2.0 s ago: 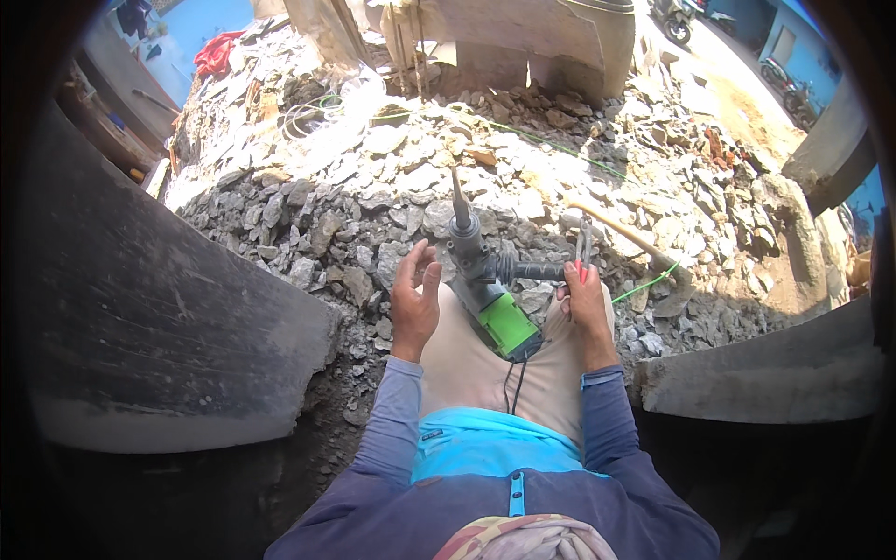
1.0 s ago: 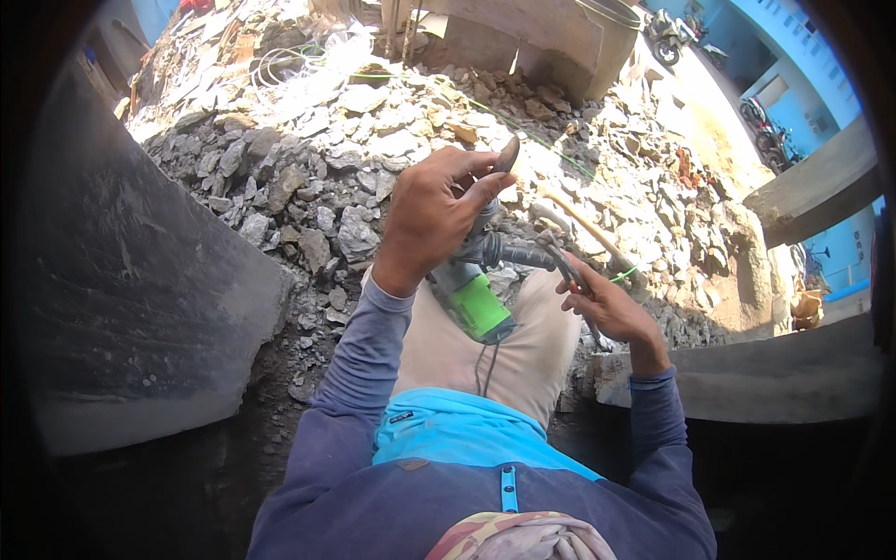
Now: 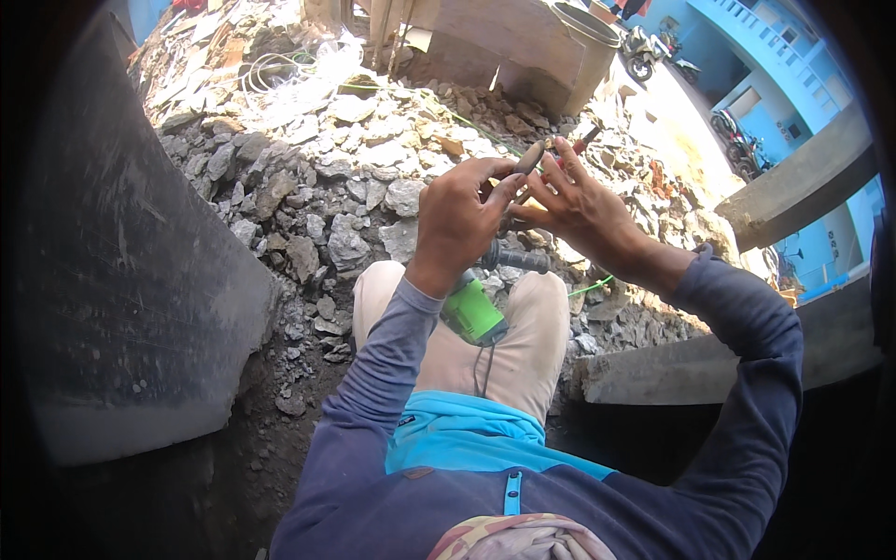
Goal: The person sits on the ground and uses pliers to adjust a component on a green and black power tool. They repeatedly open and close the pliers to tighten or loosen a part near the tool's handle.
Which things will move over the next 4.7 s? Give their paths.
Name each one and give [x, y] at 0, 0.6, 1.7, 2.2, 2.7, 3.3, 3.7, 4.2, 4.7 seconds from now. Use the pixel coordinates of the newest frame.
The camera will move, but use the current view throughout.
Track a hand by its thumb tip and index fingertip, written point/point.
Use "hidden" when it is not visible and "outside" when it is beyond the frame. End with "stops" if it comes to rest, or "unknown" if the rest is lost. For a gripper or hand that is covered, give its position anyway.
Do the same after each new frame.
green and black demolition hammer: [463, 284] [466, 286] [467, 288] [463, 262] [470, 259] [479, 259] [471, 259] stops
red-handled pliers: [563, 158] [565, 150] [561, 162] [532, 212] [540, 222] [541, 234] [546, 224] [578, 275] [551, 267]
left hand: [518, 180]/[512, 165] [519, 181]/[513, 166] [522, 184]/[516, 169] [477, 218]/[453, 178] [468, 270]/[448, 233] [467, 270]/[451, 238] [479, 289]/[443, 234] [483, 276]/[444, 235] [478, 277]/[437, 235]
right hand: [547, 209]/[513, 196] [549, 209]/[516, 195] [552, 218]/[524, 194] [557, 214]/[541, 188] [554, 206]/[552, 186] [572, 238]/[564, 214] [582, 226]/[557, 199] [578, 279]/[565, 282] [535, 272]/[543, 266]

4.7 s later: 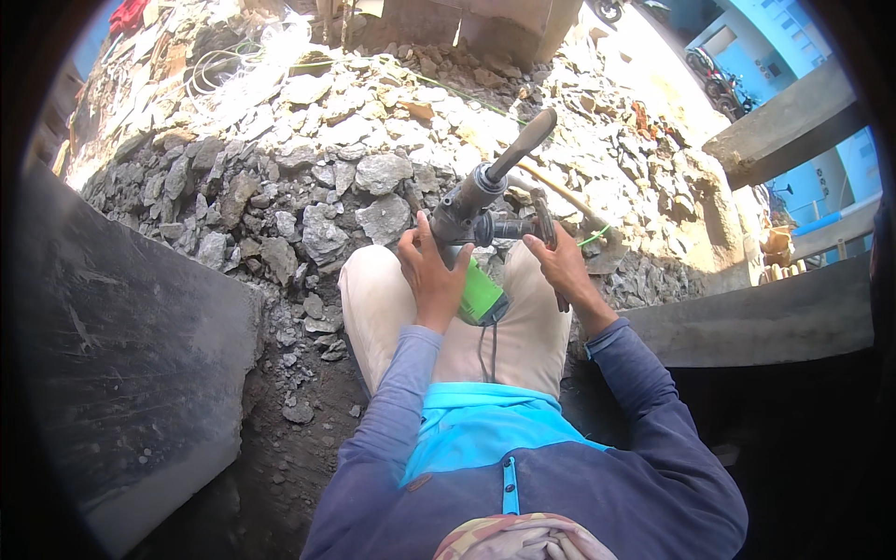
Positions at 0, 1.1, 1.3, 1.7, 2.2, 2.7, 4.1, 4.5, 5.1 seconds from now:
green and black demolition hammer: [456, 227] [460, 228] [462, 226] [465, 224] [468, 224] stops
red-handled pliers: [546, 231] [574, 232] [564, 225] [548, 180] [547, 182] [543, 182] [554, 191] [552, 193] [544, 188]
left hand: [468, 252]/[416, 215] [523, 221]/[533, 227] [526, 223]/[530, 230] [528, 218]/[526, 220] [530, 218]/[528, 220] [530, 219]/[530, 221] [528, 214]/[536, 222] [530, 215]/[531, 216] [528, 213]/[527, 215]
right hand: [530, 239]/[537, 230] [600, 251]/[567, 220] [606, 225]/[556, 209] [575, 189]/[537, 167] [575, 188]/[537, 164] [574, 182]/[536, 161] [594, 170]/[587, 153] [590, 180]/[584, 163] [588, 177]/[540, 153]

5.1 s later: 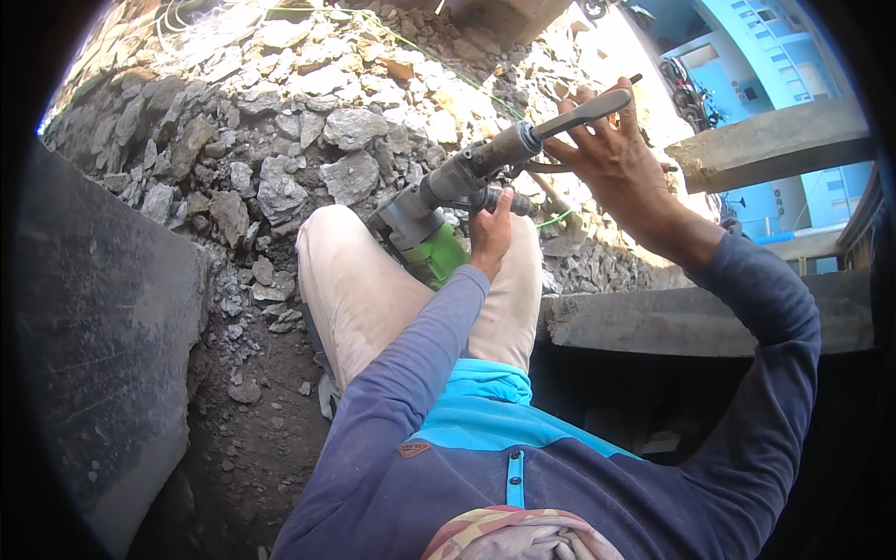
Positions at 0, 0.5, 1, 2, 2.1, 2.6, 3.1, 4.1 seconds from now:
right hand: [587, 159]/[543, 127] [575, 160]/[540, 126] [576, 137]/[565, 114] [579, 173]/[585, 151] [578, 165]/[571, 126] [578, 155]/[549, 100] [577, 151]/[542, 98] [588, 137]/[555, 106]

